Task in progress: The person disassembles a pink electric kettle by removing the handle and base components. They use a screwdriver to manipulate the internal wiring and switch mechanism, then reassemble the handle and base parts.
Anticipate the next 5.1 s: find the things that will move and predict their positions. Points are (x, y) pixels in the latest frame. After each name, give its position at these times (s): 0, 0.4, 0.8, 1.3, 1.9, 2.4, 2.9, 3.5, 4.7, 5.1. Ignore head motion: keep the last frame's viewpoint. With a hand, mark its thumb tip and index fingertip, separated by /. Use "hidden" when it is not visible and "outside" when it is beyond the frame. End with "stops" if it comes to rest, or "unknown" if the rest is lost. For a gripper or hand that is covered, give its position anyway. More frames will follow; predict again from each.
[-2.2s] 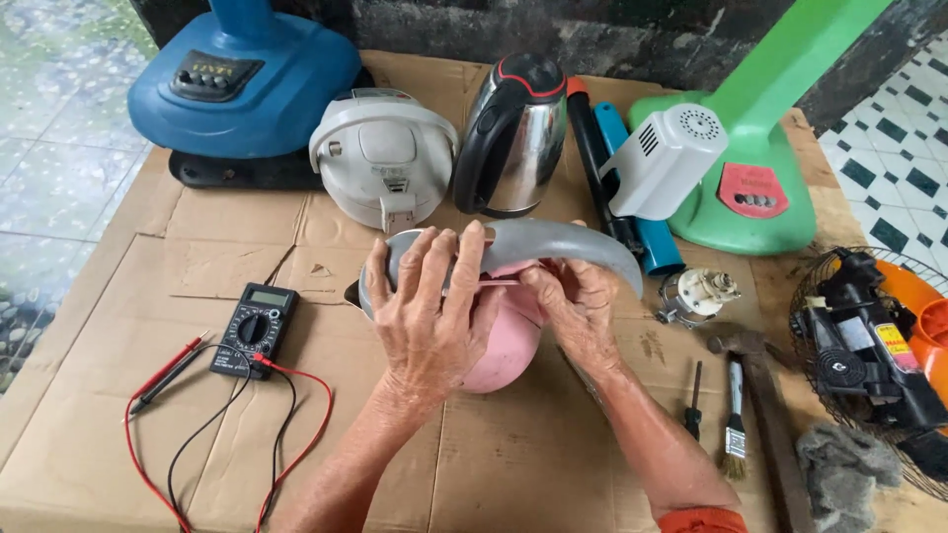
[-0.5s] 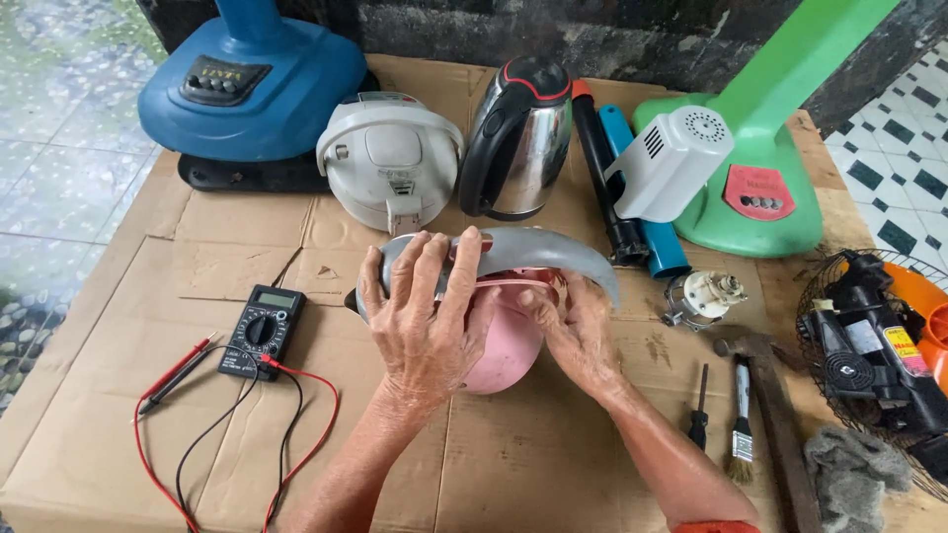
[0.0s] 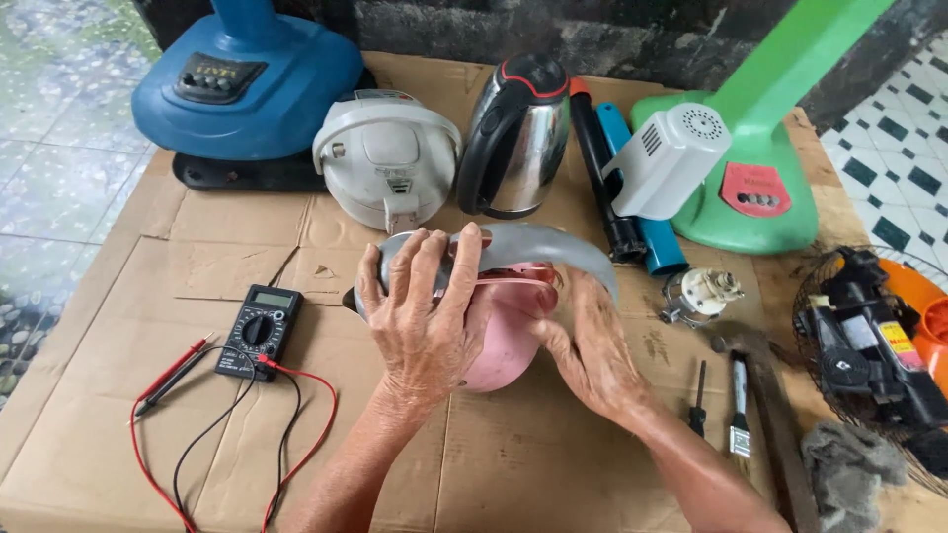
pink electric kettle: (477, 318) (476, 315) (473, 318) (474, 318) (474, 320) (477, 318) (477, 317) (477, 316) (487, 313) (494, 308)
gray curved handle cover: (530, 244) (539, 230) (541, 227) (542, 229) (557, 229) (555, 229) (545, 232) (542, 231) (550, 209) (557, 205)
small pink switch button: (515, 271) (511, 257) (522, 260) (517, 263) (520, 260) (521, 265) (514, 264) (510, 263) (511, 248) (516, 240)
left hand: (497, 276)/(478, 226) (494, 270)/(467, 220) (486, 268)/(464, 218) (495, 272)/(464, 220) (500, 274)/(471, 222) (500, 273)/(472, 223) (499, 270)/(470, 221) (503, 270)/(474, 222) (502, 266)/(464, 211) (510, 262)/(475, 205)
right hand: (534, 321)/(555, 258) (518, 264)/(518, 263) (525, 267)/(541, 261) (505, 273)/(521, 252) (522, 266)/(536, 255) (523, 274)/(528, 259) (517, 268)/(518, 262) (524, 268)/(526, 260) (525, 248)/(518, 242) (535, 244)/(533, 235)

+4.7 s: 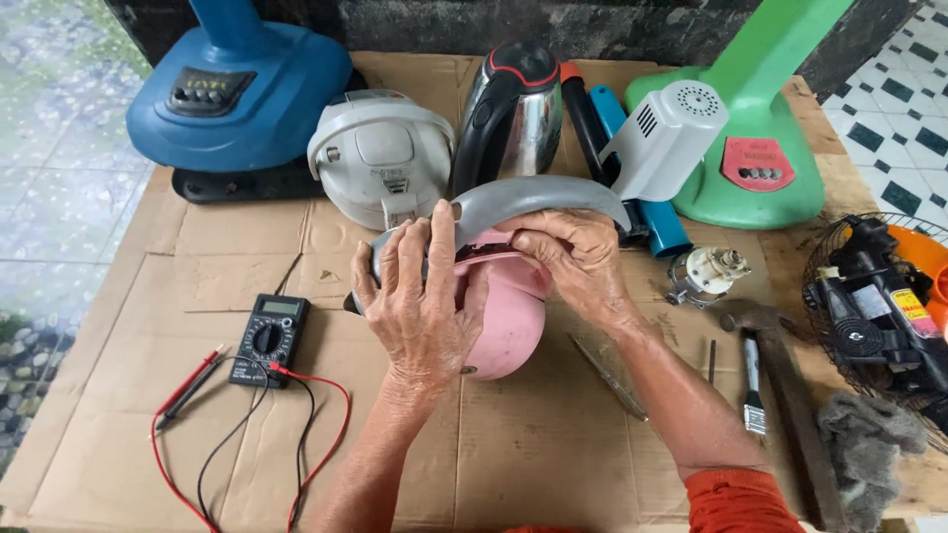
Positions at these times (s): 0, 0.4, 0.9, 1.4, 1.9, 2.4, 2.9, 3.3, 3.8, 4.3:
gray curved handle cover: (533, 195) (541, 191) (553, 187) (552, 192) (551, 238) (557, 251) (558, 241) (556, 234) (528, 247) (513, 259)
small pink switch button: (498, 238) (503, 229) (517, 231) (518, 233) (530, 274) (523, 290) (522, 284) (523, 281) (552, 339) hidden
left hand: (489, 256)/(446, 204) (497, 252)/(456, 197) (504, 252)/(462, 197) (503, 255)/(465, 201) (498, 289)/(468, 245) (495, 299)/(466, 254) (500, 287)/(469, 240) (495, 286)/(466, 235) (487, 281)/(463, 228) (487, 284)/(460, 236)
right hand: (511, 237)/(504, 232) (522, 232)/(520, 223) (542, 222)/(530, 221) (541, 236)/(542, 227) (549, 280)/(544, 268) (547, 298)/(544, 286) (551, 295)/(543, 273) (552, 293)/(541, 269) (577, 340)/(551, 327) outside/(576, 530)

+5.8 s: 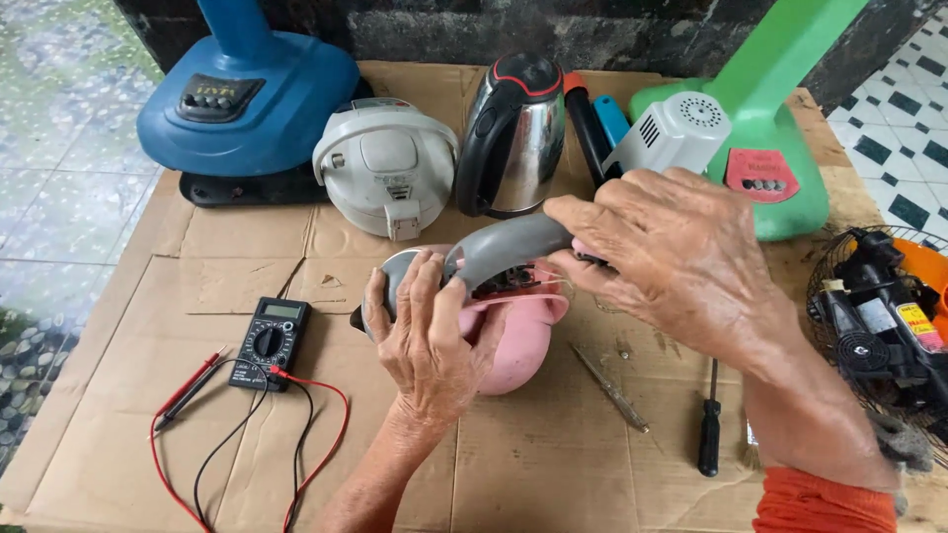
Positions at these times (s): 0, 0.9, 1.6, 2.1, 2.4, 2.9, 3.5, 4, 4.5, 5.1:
gray curved handle cover: (530, 237) (503, 267) (532, 266) (585, 260) (595, 244) (620, 236) (623, 229) (611, 210) (607, 202) (603, 199)
small pink switch button: (587, 249) (563, 298) (628, 267) (687, 262) (687, 255) (587, 284) (556, 282) (530, 280) (523, 270) (519, 274)
left hand: (502, 292)/(462, 275) (487, 294)/(464, 256) (501, 304)/(456, 292) (498, 290)/(515, 290) (510, 289)/(514, 286) (515, 291)/(517, 288) (525, 296)/(530, 283) (526, 296)/(513, 272) (520, 292)/(502, 269) (521, 292)/(496, 267)
right hand: (556, 245)/(558, 209) (564, 307)/(540, 284) (593, 281)/(580, 245) (651, 264)/(648, 243) (629, 256)/(642, 210) (589, 311)/(593, 272) (527, 296)/(550, 303) (543, 290)/(523, 273) (543, 282)/(533, 261) (540, 283)/(534, 266)

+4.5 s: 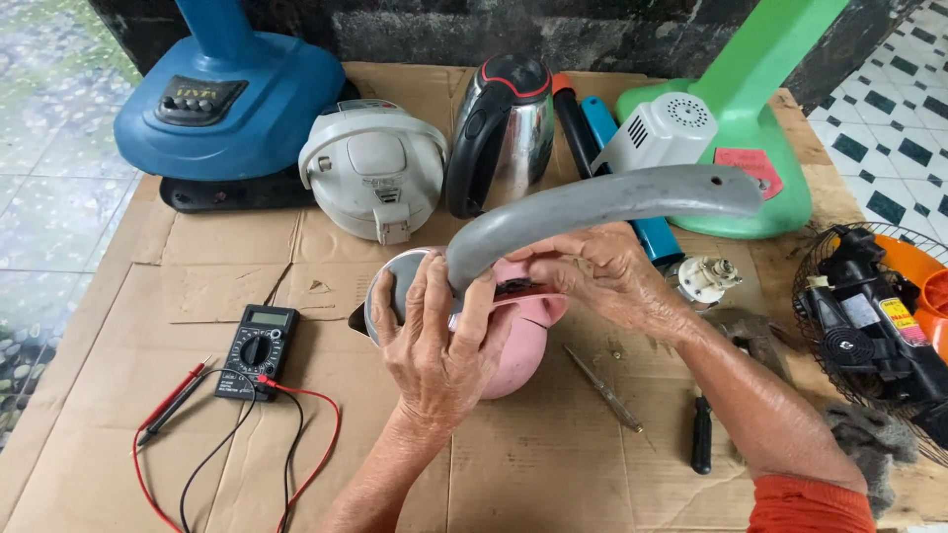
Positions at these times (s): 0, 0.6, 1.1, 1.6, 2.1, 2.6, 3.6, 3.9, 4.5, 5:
pink electric kettle: (474, 326) (475, 325) (474, 325) (457, 330) (454, 332) (452, 333) (449, 331) (450, 329) (448, 343) (460, 342)
gray curved handle cover: (592, 201) (589, 198) (588, 198) (552, 208) (524, 248) (509, 261) (487, 267) (471, 277) (477, 330) (495, 329)
small pink switch button: (510, 271) (506, 275) (502, 276) (470, 285) (437, 265) (443, 272) (439, 274) (452, 285) (476, 307) (496, 325)
left hand: (507, 293)/(489, 270) (509, 292)/(483, 268) (504, 293)/(481, 267) (486, 300)/(447, 282) (485, 299)/(416, 246) (476, 302)/(418, 251) (469, 297)/(412, 256) (460, 298)/(409, 253) (484, 349)/(444, 296) (494, 370)/(461, 288)
right hand: (530, 282)/(520, 262) (527, 283)/(521, 267) (525, 289)/(515, 286) (502, 298)/(465, 274) (499, 301)/(470, 281) (502, 298)/(484, 288) (517, 331)/(496, 314) (481, 323)/(452, 274) (504, 342)/(487, 326) (520, 357)/(507, 330)

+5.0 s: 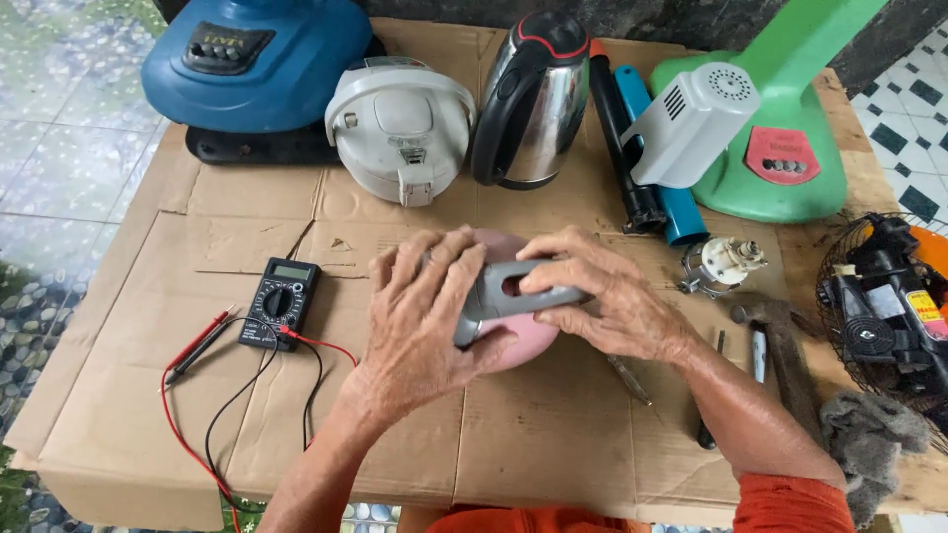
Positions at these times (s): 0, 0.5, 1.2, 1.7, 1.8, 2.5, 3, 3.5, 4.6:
pink electric kettle: (480, 301) (500, 294) (530, 288) (533, 294) (528, 294) (509, 306) (537, 321) (508, 327) (549, 339)
gray curved handle cover: (515, 290) (564, 279) (613, 282) (607, 294) (602, 296) (572, 305) (559, 274) (515, 257) (579, 337)
small pink switch button: (517, 286) (597, 276) (641, 282) (636, 297) (634, 301) (597, 309) (543, 268) hidden (553, 344)
left hand: (512, 331)/(484, 246) (561, 296)/(548, 228) (586, 302)/(593, 242) (586, 312)/(590, 259) (585, 317)/(594, 260) (559, 335)/(570, 268) (538, 306)/(530, 237) (457, 299)/(434, 261) (555, 355)/(528, 292)
right hand: (539, 319)/(528, 291) (602, 288)/(597, 252) (607, 315)/(644, 260) (665, 310)/(626, 280) (654, 309)/(627, 287) (581, 351)/(609, 280) (569, 292)/(569, 234) (625, 150)/(581, 129) (589, 348)/(587, 342)

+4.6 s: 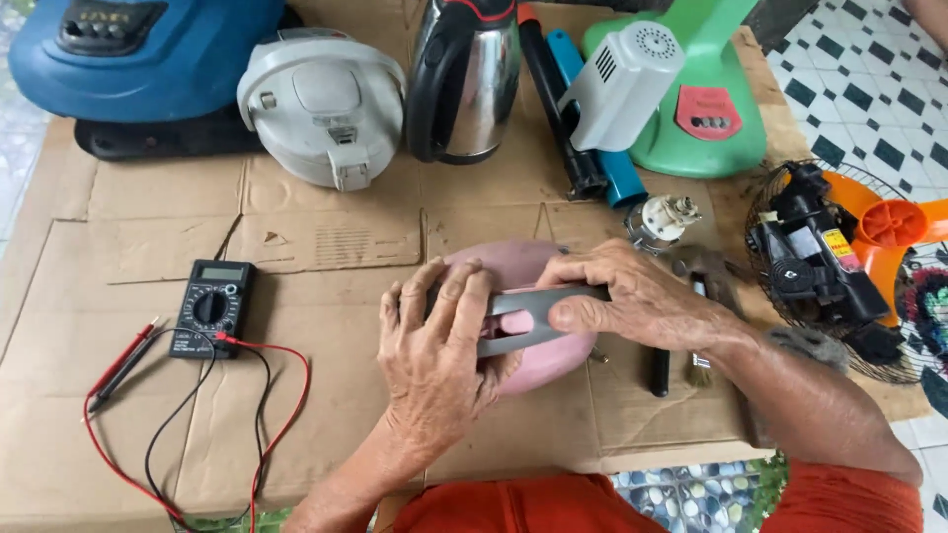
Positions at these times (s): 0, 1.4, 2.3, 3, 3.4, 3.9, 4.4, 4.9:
pink electric kettle: (511, 317) (493, 310) (499, 309) (495, 308) (497, 309) stops
gray curved handle cover: (541, 311) (493, 231) (503, 229) (497, 219) (494, 219) (497, 218) (500, 225) (511, 224)
left hand: (518, 332)/(486, 270) (503, 284)/(440, 238) (502, 274)/(440, 233) (503, 277)/(439, 230) (500, 275)/(438, 234) (506, 276)/(442, 237) (510, 273)/(448, 231) (510, 281)/(452, 232)
right hand: (552, 322)/(548, 315) (519, 250)/(510, 248) (517, 261)/(499, 254) (484, 269)/(484, 235) (477, 268)/(473, 239) (516, 237)/(505, 222) (520, 250)/(518, 234) (544, 242)/(511, 219)

